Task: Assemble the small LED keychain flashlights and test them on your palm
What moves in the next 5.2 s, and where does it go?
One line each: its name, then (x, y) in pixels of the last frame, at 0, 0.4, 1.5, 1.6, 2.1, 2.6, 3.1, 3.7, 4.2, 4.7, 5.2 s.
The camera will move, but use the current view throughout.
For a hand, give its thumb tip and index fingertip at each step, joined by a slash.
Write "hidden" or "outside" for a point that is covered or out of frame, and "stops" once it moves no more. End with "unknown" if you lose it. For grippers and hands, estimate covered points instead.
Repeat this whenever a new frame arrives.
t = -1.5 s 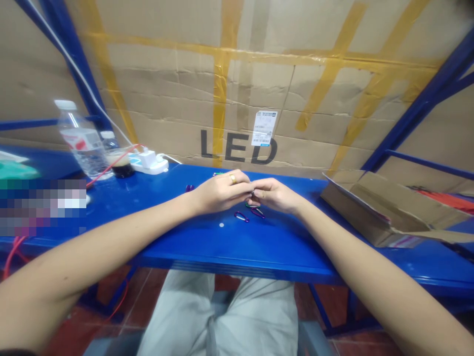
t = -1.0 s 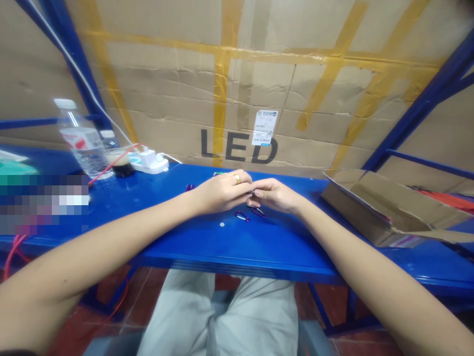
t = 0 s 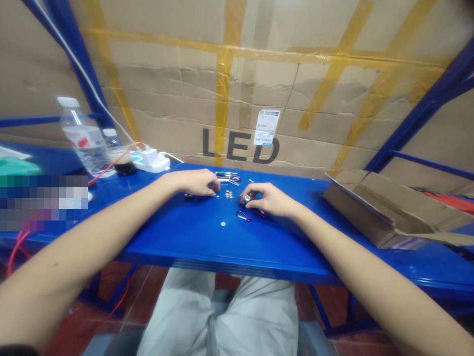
green mini flashlight body: (246, 200) (246, 201) (245, 200) (245, 200) (244, 198) (246, 199) (245, 199) (245, 197) (245, 196) (245, 196) (241, 187)
silver button battery: (218, 196) (218, 196) hidden hidden hidden (219, 196) hidden hidden (245, 194) hidden hidden
left hand: (212, 194)/(217, 194) (211, 193)/(211, 195) (246, 200)/(245, 202) (247, 199)/(245, 202) (234, 189)/(240, 192) (216, 197)/(217, 200) (211, 195)/(215, 200) (215, 198)/(216, 200) (242, 195)/(248, 195) (240, 196)/(246, 194) (242, 183)/(245, 180)
right hand: (245, 205)/(243, 201) (246, 205)/(243, 202) (245, 206)/(242, 200) (245, 205)/(241, 200) (244, 205)/(245, 199) (245, 204)/(242, 201) (245, 204)/(242, 201) (244, 204)/(244, 200) (245, 203)/(240, 197) (244, 204)/(243, 198) (260, 185)/(259, 182)

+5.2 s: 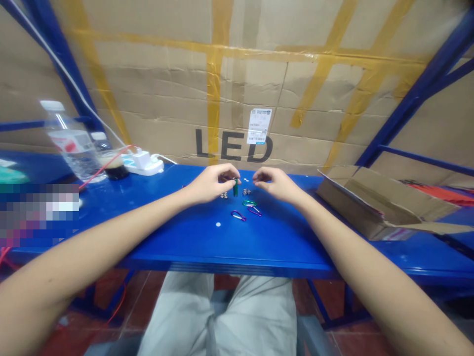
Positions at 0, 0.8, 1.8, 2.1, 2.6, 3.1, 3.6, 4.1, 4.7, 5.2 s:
green mini flashlight body: (236, 187) (235, 176) (233, 183) (233, 186) (235, 189) (237, 193) (241, 192) (240, 191) (236, 182) (230, 187)
small flashlight end cap with ring: (247, 192) (251, 188) (242, 186) (242, 187) (242, 190) (244, 193) (244, 192) (244, 192) (242, 182) (235, 188)
left hand: (236, 183)/(239, 180) (238, 180)/(239, 178) (239, 183)/(235, 192) (241, 188)/(238, 191) (241, 188)/(235, 198) (241, 196)/(238, 199) (240, 192)/(239, 197) (240, 191)/(241, 195) (237, 185)/(240, 183) (233, 189)/(236, 189)
right hand: (255, 184)/(253, 182) (253, 185)/(253, 187) (246, 188)/(247, 194) (245, 189)/(250, 198) (244, 191)/(250, 198) (243, 196)/(251, 200) (243, 195)/(251, 199) (245, 193)/(250, 196) (250, 185)/(254, 190) (251, 204)/(248, 205)

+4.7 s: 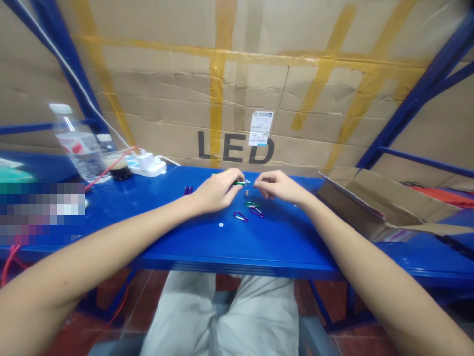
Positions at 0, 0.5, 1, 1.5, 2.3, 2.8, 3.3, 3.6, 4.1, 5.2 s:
green mini flashlight body: (238, 183) (232, 188) (235, 195) (236, 192) (233, 190) (234, 191) (233, 189) stops
green carabiner clip: (250, 205) (248, 204) (248, 204) (246, 200) (243, 196) stops
small flashlight end cap with ring: (245, 183) (238, 189) (241, 196) (242, 194) (238, 193) hidden hidden hidden (239, 189) (240, 190)
left hand: (240, 186)/(243, 184) (236, 190)/(239, 190) (239, 198)/(239, 198) (237, 194)/(241, 194) (235, 191)/(239, 193) (239, 191)/(244, 194) (241, 191)/(245, 196) (240, 191)/(245, 195) (236, 189)/(241, 188) (234, 189)/(240, 190)
right hand: (252, 186)/(257, 191) (254, 205)/(251, 206) (252, 206)/(249, 209) (251, 201)/(248, 202) (250, 197)/(247, 200) (249, 197)/(247, 201) (249, 198)/(247, 202) (247, 197)/(246, 202) (248, 193)/(247, 196) (249, 194)/(246, 198)

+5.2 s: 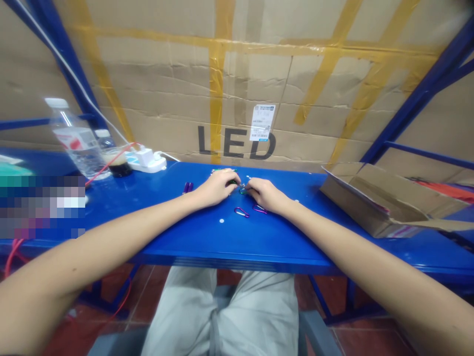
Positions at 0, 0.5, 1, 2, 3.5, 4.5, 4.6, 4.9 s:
green mini flashlight body: (232, 183) (233, 185) (229, 181) (223, 176) stops
green carabiner clip: (243, 190) (243, 191) (241, 190) (231, 179) stops
small flashlight end cap with ring: (240, 186) hidden hidden (226, 177) hidden (226, 178) stops
left hand: (234, 184)/(240, 185) (238, 187)/(244, 189) (235, 186)/(242, 189) (223, 175)/(225, 175) (228, 183)/(230, 185) (221, 177)/(223, 178) (224, 179)/(226, 181) (223, 189)/(228, 193)
right hand: (249, 189)/(246, 194) (248, 189)/(243, 194) (249, 190)/(243, 195) (253, 181)/(251, 178) stops

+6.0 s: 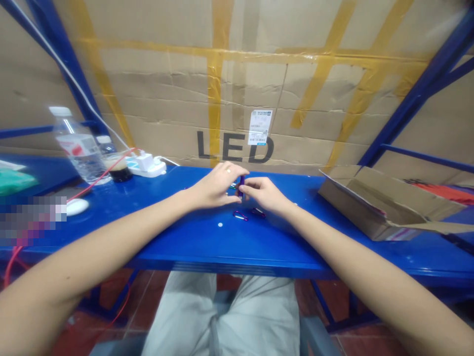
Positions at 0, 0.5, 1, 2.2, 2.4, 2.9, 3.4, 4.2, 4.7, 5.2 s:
purple mini flashlight body: (241, 187) (245, 187) (244, 188) (241, 196) (241, 197) (241, 195) (243, 195) (241, 197) stops
silver button battery: (224, 195) (224, 195) (221, 198) (241, 191) (241, 192) (241, 194) hidden hidden hidden hidden
left hand: (242, 198)/(248, 176) (217, 192)/(225, 197) (211, 192)/(222, 201) (236, 190)/(239, 189) (239, 195)/(240, 197) (238, 196)/(241, 196) (239, 196)/(241, 197) (231, 186)/(234, 185) (211, 195)/(215, 198) (207, 194)/(209, 198)
right hand: (239, 187)/(241, 195) (245, 190)/(244, 190) (244, 193)/(242, 193) (241, 200)/(239, 199) (240, 201)/(239, 201) (241, 200)/(239, 198) (241, 198)/(239, 198) (241, 199)/(239, 199) stops

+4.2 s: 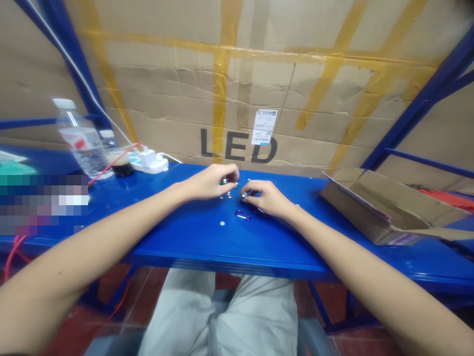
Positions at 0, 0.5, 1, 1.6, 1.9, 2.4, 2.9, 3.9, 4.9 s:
silver button battery: hidden (217, 194) (225, 194) (237, 193) (244, 193) hidden hidden hidden hidden
silver button battery: (221, 198) (221, 198) (221, 198) (221, 198) (221, 198) (221, 198) (221, 198) (239, 189) hidden
left hand: (234, 185)/(237, 184) (213, 193)/(216, 196) (209, 192)/(211, 196) (218, 189)/(223, 192) (242, 195)/(245, 195) (242, 196)/(244, 197) (217, 195)/(221, 195) (236, 191)/(239, 192) unknown

